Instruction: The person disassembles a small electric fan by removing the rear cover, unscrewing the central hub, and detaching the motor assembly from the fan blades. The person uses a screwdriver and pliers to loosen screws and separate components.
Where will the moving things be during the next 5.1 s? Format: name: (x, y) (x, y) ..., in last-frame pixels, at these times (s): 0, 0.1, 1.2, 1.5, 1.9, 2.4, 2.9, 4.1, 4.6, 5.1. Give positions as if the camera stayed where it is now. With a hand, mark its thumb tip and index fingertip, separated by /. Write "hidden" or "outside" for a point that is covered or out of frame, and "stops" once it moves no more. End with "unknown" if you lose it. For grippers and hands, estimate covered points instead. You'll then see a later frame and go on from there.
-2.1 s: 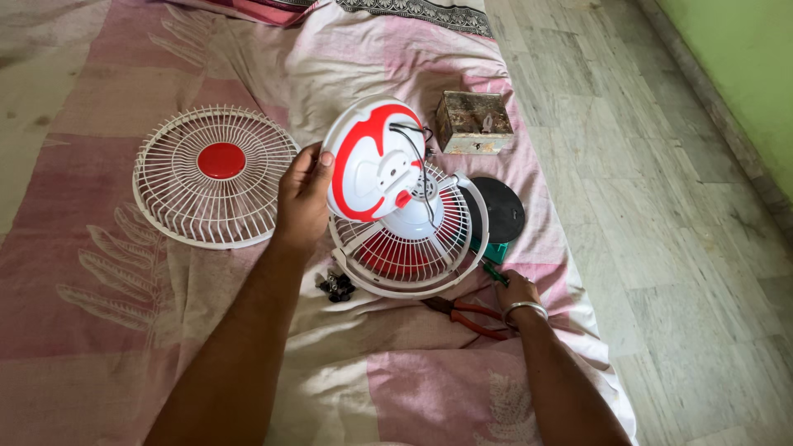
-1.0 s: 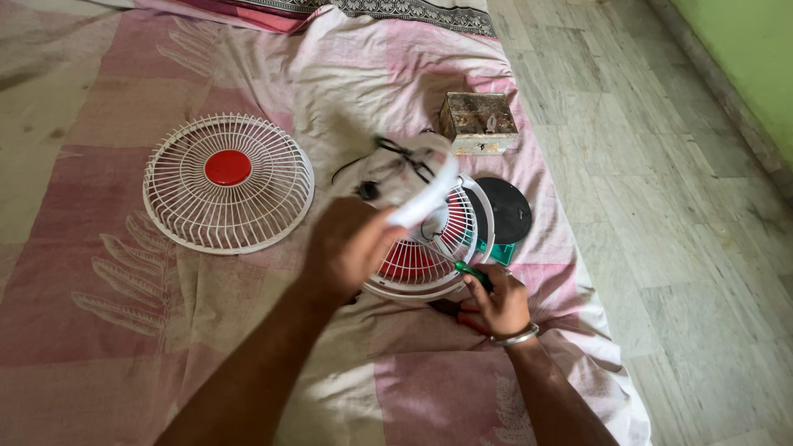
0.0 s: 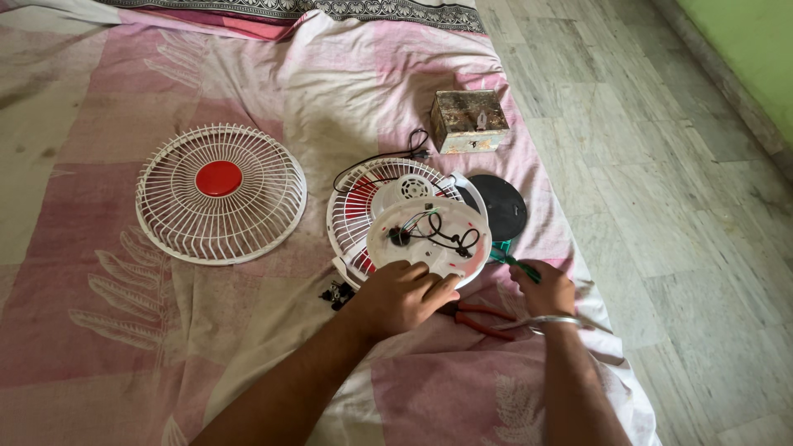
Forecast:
round white and red fan base: (429, 240) (430, 252) (423, 288) (431, 284) stops
green-handled screwdriver: (512, 261) (518, 272) (558, 259) (562, 252) (547, 246) (549, 243) (475, 186) (432, 159) stops
left hand: (453, 304)/(453, 280) (457, 311)/(456, 284) (453, 328)/(420, 309) (363, 248)/(348, 231) (347, 257)/(333, 241) (358, 265)/(348, 266) (405, 269)/(396, 227) (405, 275)/(391, 234) stops
right hand: (515, 269)/(519, 264) (523, 282)/(523, 276) (571, 251)/(570, 251) (569, 251)/(573, 243) (556, 251)/(560, 241) (558, 247)/(564, 237) (486, 186)/(504, 168) (437, 152)/(446, 126) (436, 154)/(445, 128) (430, 146)/(440, 121)

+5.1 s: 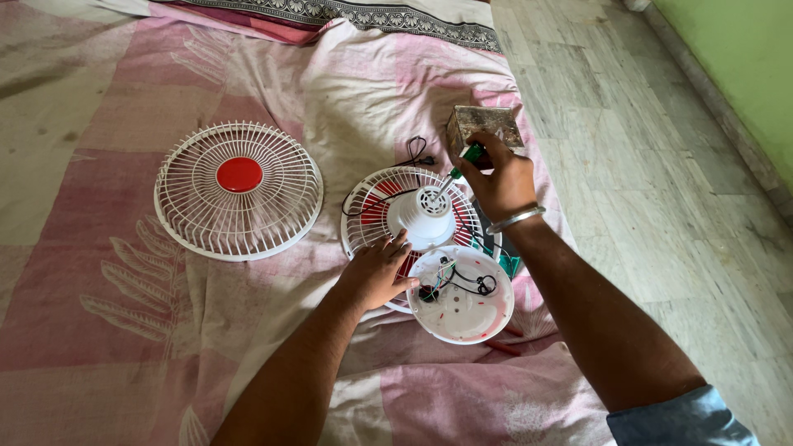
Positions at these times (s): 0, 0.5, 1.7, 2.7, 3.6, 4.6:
right hand: (459, 161)/(471, 137) (458, 145)/(478, 156) (457, 152)/(468, 148) (454, 158)/(456, 158) (456, 162)/(449, 154) (459, 161)/(469, 151)

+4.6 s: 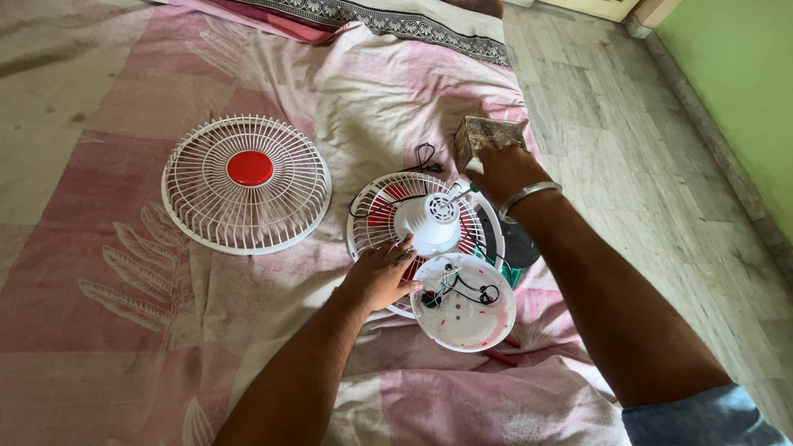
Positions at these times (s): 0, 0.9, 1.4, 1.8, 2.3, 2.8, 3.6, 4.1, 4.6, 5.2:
round white and red fan base: (463, 302) (463, 302) (463, 302) (456, 308) (507, 269) (516, 241) (515, 231) stops
green-handled screwdriver: (470, 191) (485, 205) (562, 305) (513, 302) (531, 289) (547, 277) (509, 329) (514, 293) stops
left hand: (420, 287)/(410, 250) (418, 286)/(409, 250) (413, 289)/(406, 253) (422, 288)/(397, 279) (423, 281)/(414, 280) (420, 283)/(409, 280) (424, 255)/(415, 238) (453, 211)/(445, 211) (422, 212)/(423, 196) (394, 229)/(375, 233)
right hand: (468, 173)/(478, 164) (488, 216)/(491, 200) (571, 303)/(562, 301) (492, 301)/(502, 303) (529, 296)/(526, 296) (524, 270)/(520, 274) (519, 305)/(506, 313) (503, 290)/(493, 300) stops

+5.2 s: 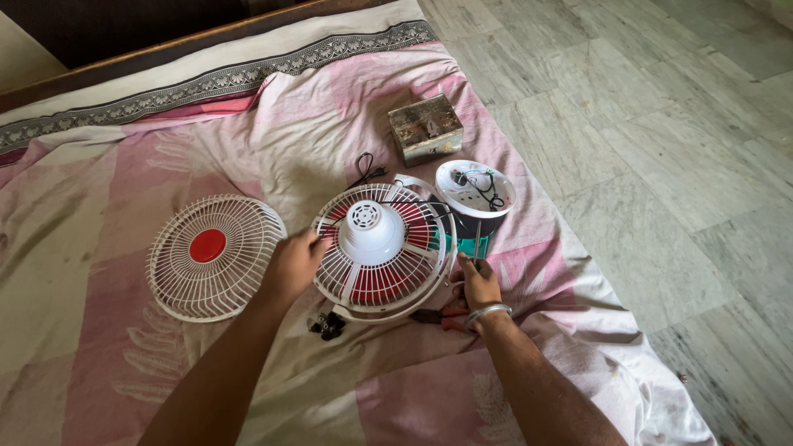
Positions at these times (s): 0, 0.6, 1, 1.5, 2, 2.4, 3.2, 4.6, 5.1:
green-handled screwdriver: (476, 255) (471, 258) (469, 259) (467, 258) (465, 257) (464, 258) (434, 275) stops
left hand: (327, 242)/(316, 251) (315, 315)/(320, 306) (309, 309)/(316, 305) (301, 312)/(313, 305) (308, 303)/(314, 303) (303, 297)/(305, 298) (309, 287)/(304, 285) (322, 275)/(305, 254) (383, 222)/(336, 176)
right hand: (462, 254)/(461, 265) (455, 260)/(456, 269) (452, 260)/(454, 270) (450, 261)/(453, 270) (448, 260)/(451, 270) (448, 263)/(452, 271) (433, 280)/(434, 270) (430, 278)/(432, 266) (429, 277)/(430, 265)

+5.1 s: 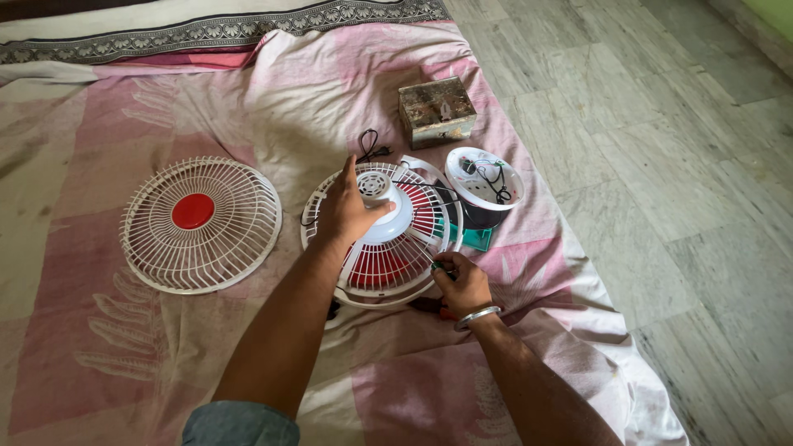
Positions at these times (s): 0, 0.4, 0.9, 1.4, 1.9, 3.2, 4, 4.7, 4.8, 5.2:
white dome-shaped motor cover: (378, 204) (370, 194) (277, 249) (258, 265) (219, 246) (201, 236) stops
left hand: (393, 208)/(348, 153) (380, 191)/(328, 138) (272, 244)/(216, 208) (265, 264)/(209, 220) (238, 256)/(180, 218) (276, 246)/(266, 235) (382, 334)/(372, 280) stops

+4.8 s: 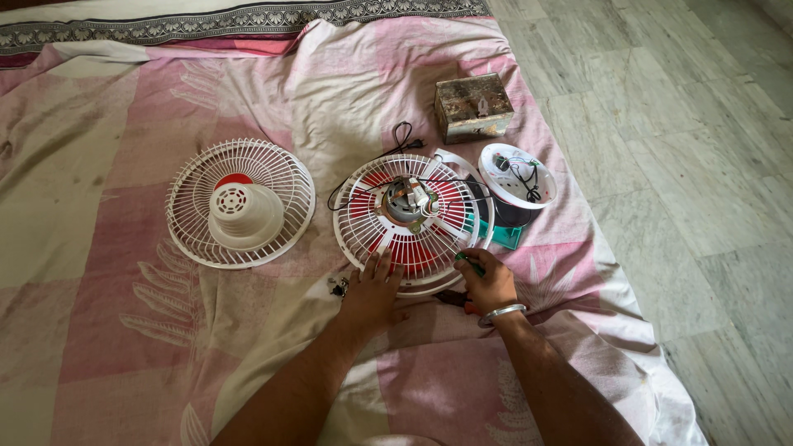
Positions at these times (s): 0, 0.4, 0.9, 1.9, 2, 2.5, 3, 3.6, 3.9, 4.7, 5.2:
green-handled screwdriver: (460, 256) (460, 255) (460, 255) (459, 254) (459, 254) (531, 271) (510, 279) stops
red-handled pliers: (465, 301) (465, 301) (465, 301) (465, 301) (465, 301) (465, 301) (465, 301) (470, 302) (472, 302) (468, 305) (456, 263)
right hand: (459, 263)/(463, 254) (462, 260)/(463, 251) (460, 261)/(463, 251) (462, 262)/(463, 252) (463, 261)/(464, 251) (542, 258)/(543, 275) (538, 256)/(550, 251) (484, 327)/(465, 299) (490, 321)/(470, 300) (509, 310)/(495, 302) (481, 252)/(501, 240)

